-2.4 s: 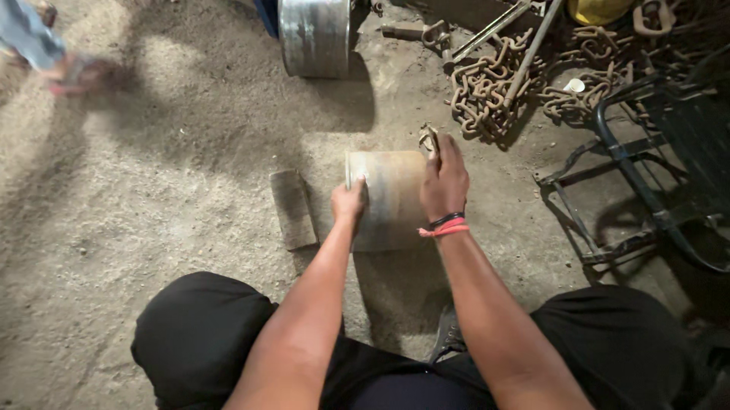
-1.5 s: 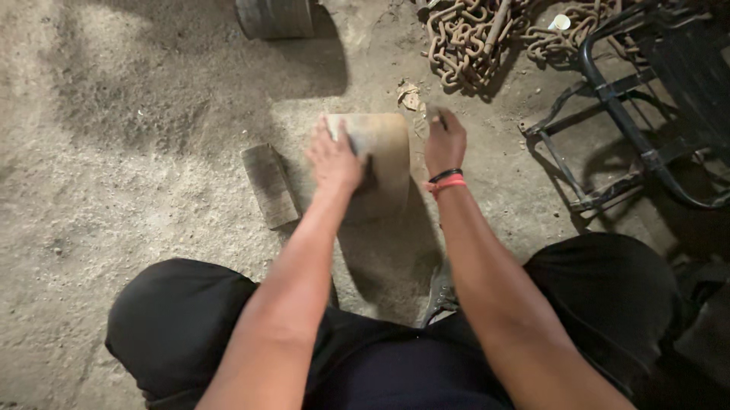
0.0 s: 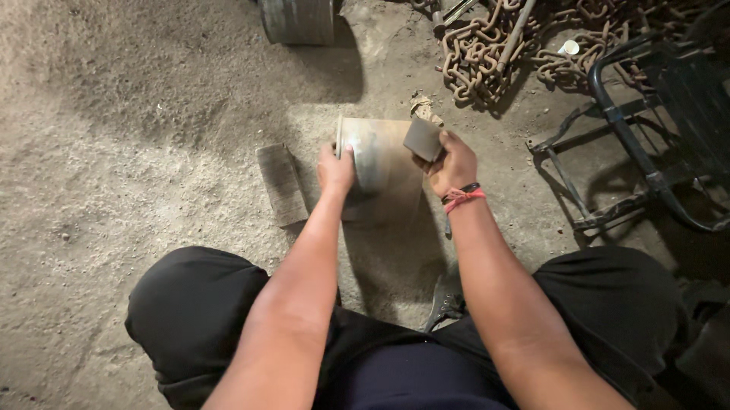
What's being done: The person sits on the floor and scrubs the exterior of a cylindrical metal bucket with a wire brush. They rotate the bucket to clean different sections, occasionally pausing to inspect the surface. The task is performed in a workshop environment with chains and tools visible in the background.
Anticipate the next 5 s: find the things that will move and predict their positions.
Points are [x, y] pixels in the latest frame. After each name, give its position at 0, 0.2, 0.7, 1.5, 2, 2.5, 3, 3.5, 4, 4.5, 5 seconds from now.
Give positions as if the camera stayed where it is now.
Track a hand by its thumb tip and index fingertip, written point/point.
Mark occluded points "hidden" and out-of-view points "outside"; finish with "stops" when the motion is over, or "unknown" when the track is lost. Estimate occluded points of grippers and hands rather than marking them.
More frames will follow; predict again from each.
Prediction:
dark square piece of sandpaper: [423, 138] [422, 138] [422, 145] hidden hidden hidden hidden hidden [368, 172] hidden hidden
left hand: [349, 146]/[335, 142] [350, 147]/[345, 152] [348, 149]/[342, 155] [345, 151]/[348, 164] [345, 149]/[341, 170] [344, 149]/[338, 169] [343, 147]/[339, 166] [338, 144]/[342, 159] [339, 145]/[338, 162] stops
right hand: [447, 133]/[436, 128] [444, 131]/[437, 128] [417, 149]/[421, 144] [368, 180]/[363, 165] [361, 185]/[355, 168] [358, 185]/[354, 170] [363, 189]/[358, 171] [363, 188]/[359, 170] [367, 178]/[364, 169] [370, 177]/[366, 164] [372, 176]/[370, 165]

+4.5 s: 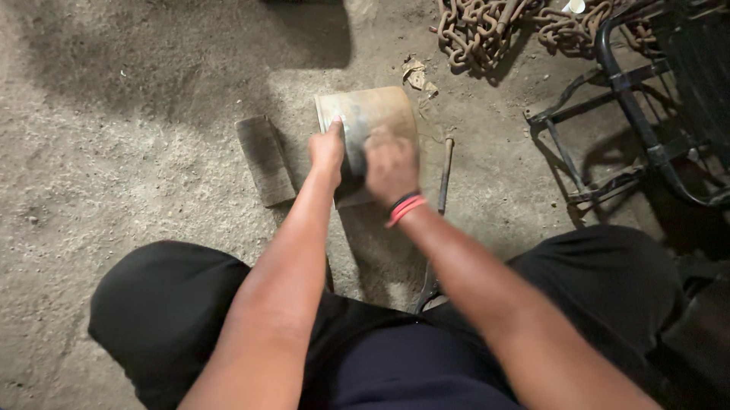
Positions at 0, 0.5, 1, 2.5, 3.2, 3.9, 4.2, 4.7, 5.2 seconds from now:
dark square piece of sandpaper: hidden hidden hidden [407, 128] [399, 132] [391, 137] hidden hidden hidden
right hand: [373, 155]/[369, 141] [375, 154]/[372, 141] [381, 150]/[380, 136] [400, 138]/[400, 124] [359, 172]/[355, 158] [392, 145]/[386, 135] [365, 160]/[361, 145] stops

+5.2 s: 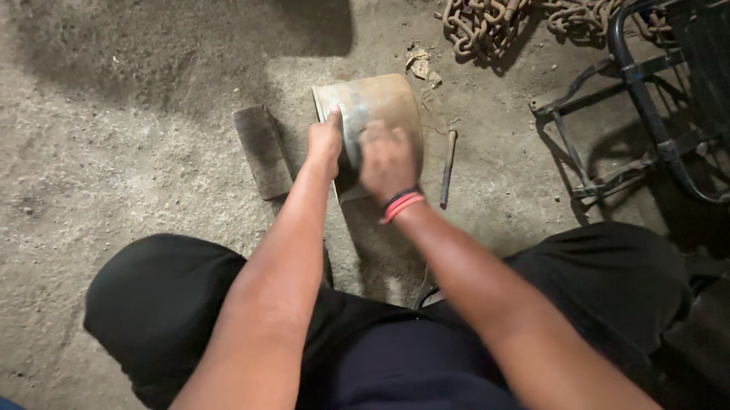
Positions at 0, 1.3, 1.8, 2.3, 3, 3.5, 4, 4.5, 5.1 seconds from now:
dark square piece of sandpaper: hidden [411, 122] [414, 119] [401, 123] hidden hidden [416, 109] [411, 107] hidden
right hand: [366, 148]/[364, 135] [405, 131]/[402, 114] [409, 126]/[408, 115] [397, 129]/[395, 118] [394, 123]/[392, 119] [401, 122]/[399, 110] [410, 115]/[406, 111] [411, 113]/[406, 106] [393, 125]/[390, 124]

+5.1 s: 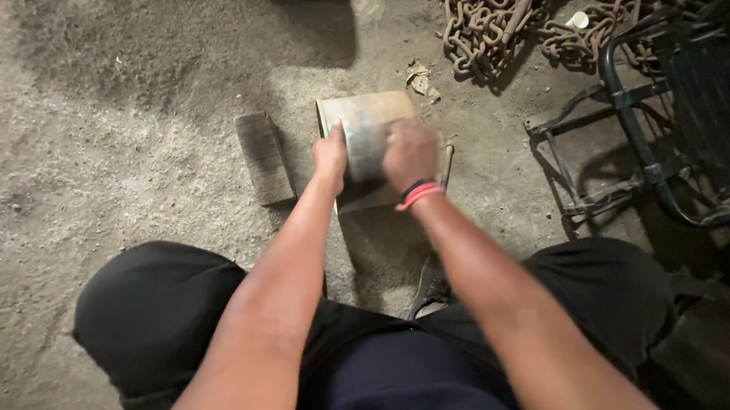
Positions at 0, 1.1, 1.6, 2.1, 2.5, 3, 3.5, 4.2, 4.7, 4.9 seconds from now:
right hand: [395, 138]/[392, 137] [371, 163]/[369, 152] [371, 171]/[364, 151] [370, 173]/[364, 154] [357, 181]/[352, 159] [360, 180]/[355, 159] [365, 171]/[359, 151] [380, 169]/[374, 145] [368, 174]/[363, 150] [411, 138]/[415, 117]

